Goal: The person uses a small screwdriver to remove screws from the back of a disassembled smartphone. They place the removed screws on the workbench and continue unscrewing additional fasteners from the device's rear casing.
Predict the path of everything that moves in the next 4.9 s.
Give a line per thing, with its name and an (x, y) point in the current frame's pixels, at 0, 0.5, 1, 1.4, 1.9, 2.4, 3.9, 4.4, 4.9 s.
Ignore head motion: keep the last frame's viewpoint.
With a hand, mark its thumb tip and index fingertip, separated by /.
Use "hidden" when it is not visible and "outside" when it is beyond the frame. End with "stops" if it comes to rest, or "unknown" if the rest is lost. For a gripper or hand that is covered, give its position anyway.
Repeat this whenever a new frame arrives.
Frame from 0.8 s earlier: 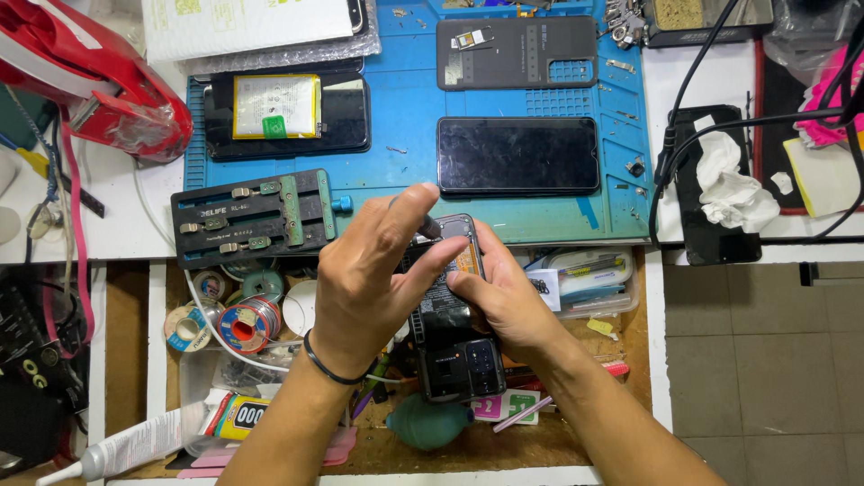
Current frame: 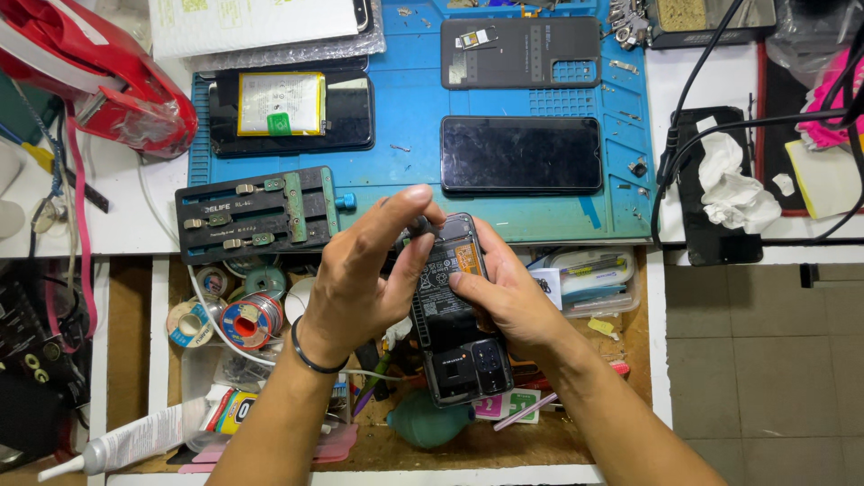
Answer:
opened smartphone with exposed battery: (456, 311) (465, 339) (478, 242) (548, 236) (539, 230) (526, 234) stops
small black screwdriver: (419, 227) (390, 227) (294, 210) (393, 241) (345, 208) (355, 226) (370, 221) stops
left hand: (428, 239)/(415, 196) (437, 261)/(398, 255) (369, 199)/(322, 242) (454, 234)/(405, 274) (373, 206)/(311, 146) (383, 227)/(334, 192) (400, 219)/(366, 197) (401, 238)/(361, 208) (400, 232)/(347, 193)
right hand: (446, 275)/(434, 227) (448, 311)/(435, 218) (554, 236)/(485, 214) (504, 247)/(496, 176) (490, 240)/(454, 210) (475, 246)/(444, 215) (469, 258)/(464, 196) stops

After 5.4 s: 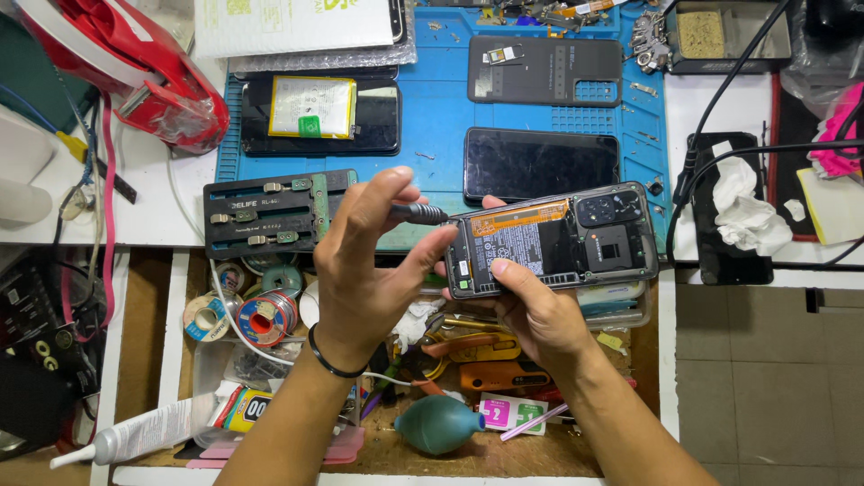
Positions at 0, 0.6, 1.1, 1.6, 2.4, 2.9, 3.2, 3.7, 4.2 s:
opened smartphone with exposed battery: (551, 240) (549, 245) (556, 242) (546, 249) (526, 254) (518, 252) stops
small black screwdriver: (416, 215) (401, 216) (417, 221) (400, 225) (415, 232) (398, 221) (411, 215) (401, 207) (414, 214)
left hand: (448, 230)/(402, 178) (438, 223)/(386, 180) (443, 243)/(412, 192) (433, 228)/(392, 194) (432, 237)/(433, 198) (431, 219)/(405, 188) (428, 225)/(424, 183) (430, 212)/(402, 169) (424, 225)/(422, 181)
right hand: (496, 260)/(489, 204) (491, 267)/(485, 205) (496, 266)/(489, 203) (487, 274)/(480, 211) (473, 278)/(457, 229) (471, 275)/(457, 228) (477, 268)/(464, 220) (477, 264)/(463, 221) (470, 268)/(455, 221)

